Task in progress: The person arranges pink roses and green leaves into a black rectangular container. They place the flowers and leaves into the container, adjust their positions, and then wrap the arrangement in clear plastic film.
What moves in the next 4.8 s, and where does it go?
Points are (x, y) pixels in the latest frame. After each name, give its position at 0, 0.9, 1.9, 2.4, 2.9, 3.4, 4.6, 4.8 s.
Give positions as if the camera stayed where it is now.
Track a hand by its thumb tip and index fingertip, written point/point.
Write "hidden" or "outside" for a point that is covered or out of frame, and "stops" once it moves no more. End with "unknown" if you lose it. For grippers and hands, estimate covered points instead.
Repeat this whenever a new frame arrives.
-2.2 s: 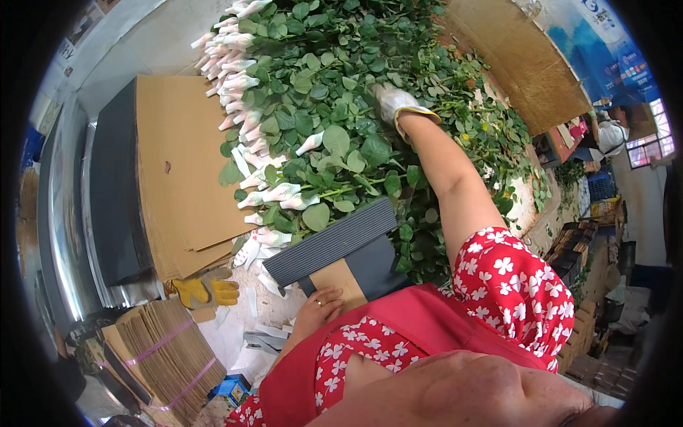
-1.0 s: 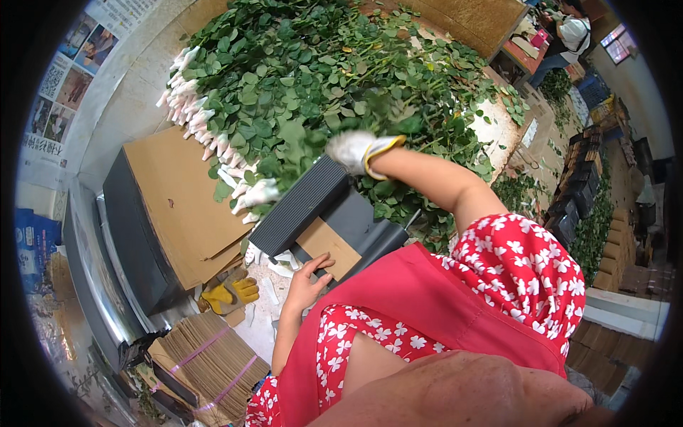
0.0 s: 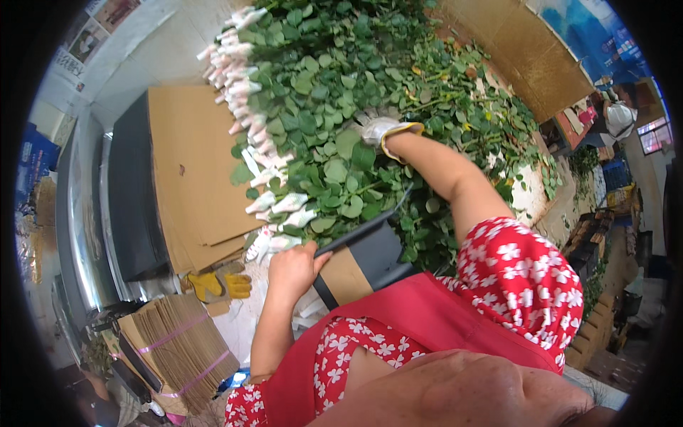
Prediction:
black corrugated wrapper with brown cardboard strip: (361, 259) (347, 249) stops
leafy pink rose with white bud sleeve: hidden (302, 75) (286, 76) (287, 156) hidden hidden hidden hidden
small bunch of sleeved pink roses: hidden hidden hidden hidden (320, 99) (390, 210) (381, 260) (375, 264)
left hand: (330, 255)/(308, 259) (341, 295)/(339, 288) (339, 296)/(341, 290) (338, 291)/(342, 285) (346, 295)/(348, 290) (333, 285)/(344, 279) (342, 298)/(343, 285) (342, 296)/(344, 283)
right hand: (366, 133)/(353, 119) (348, 69)/(345, 63) (343, 81)/(331, 71) (327, 122)/(322, 121) (359, 104)/(356, 100) (441, 191)/(434, 187) (415, 244)/(403, 236) (383, 260)/(378, 246)

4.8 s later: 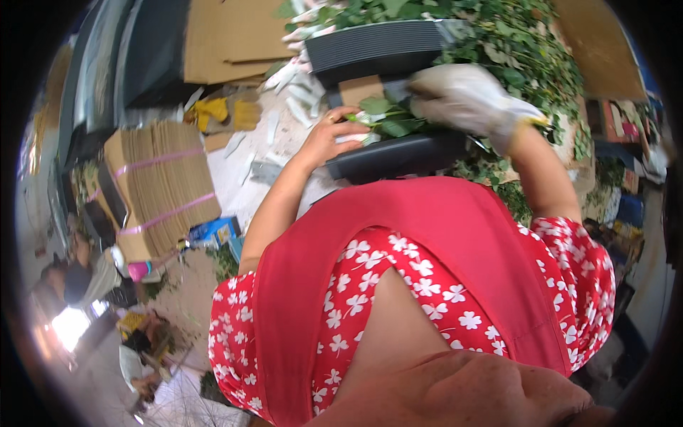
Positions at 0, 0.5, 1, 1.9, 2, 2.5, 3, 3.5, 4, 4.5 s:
small bunch of sleeved pink roses: (403, 121) (370, 132) (407, 110) (417, 132) (414, 135) (415, 144) (410, 131) (416, 131) (408, 132) (418, 135)
left hand: (357, 145)/(365, 131) (342, 144)/(346, 120) (345, 137)/(353, 119) (355, 154)/(365, 138) (354, 157)/(361, 141) (350, 164)/(358, 158) (350, 157)/(359, 150) (354, 153)/(363, 137) stops
right hand: (422, 104)/(419, 92) (383, 124)/(381, 118) (487, 99)/(489, 73) (425, 34)/(410, 25) outside outside outside outside outside outside

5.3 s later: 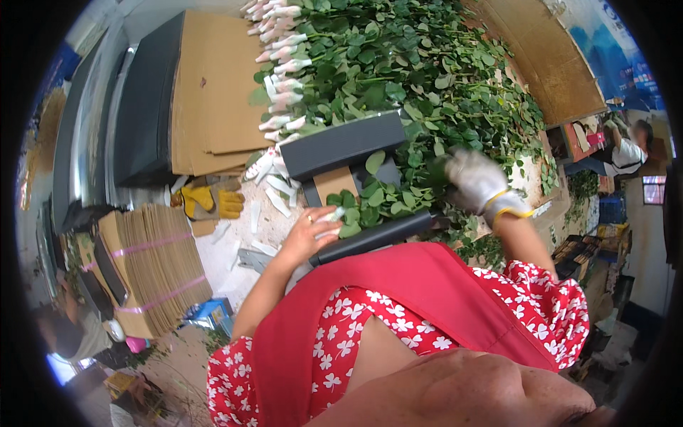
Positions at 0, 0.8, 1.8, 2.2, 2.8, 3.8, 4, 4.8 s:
small bunch of sleeved pink roses: (386, 213) (383, 220) (386, 219) (387, 207) (392, 206) (367, 213) (367, 213) (370, 218)
long-stemmed sleeved rose: (393, 196) (383, 207) (386, 203) (384, 193) (387, 192) (360, 192) stops
long-stemmed sleeved rose: hidden (356, 32) (354, 50) (347, 48) hidden hidden hidden hidden
long-stemmed pink rose: hidden hidden hidden (347, 82) (375, 6) (353, 171) (351, 172) (351, 180)
left hand: (335, 239)/(339, 225) (331, 248)/(338, 234) (331, 243)/(337, 229) (335, 238)/(338, 223) (341, 233)/(341, 209) (340, 223)/(343, 207) (338, 217)/(340, 194) (331, 200)/(316, 192)
right hand: (453, 174)/(447, 158) (376, 30)/(376, 34) (390, 61)/(385, 56) (384, 83)/(375, 72) (472, 43)/(452, 13) (358, 187)/(354, 176) (358, 180)/(353, 173) (367, 215)/(344, 181)

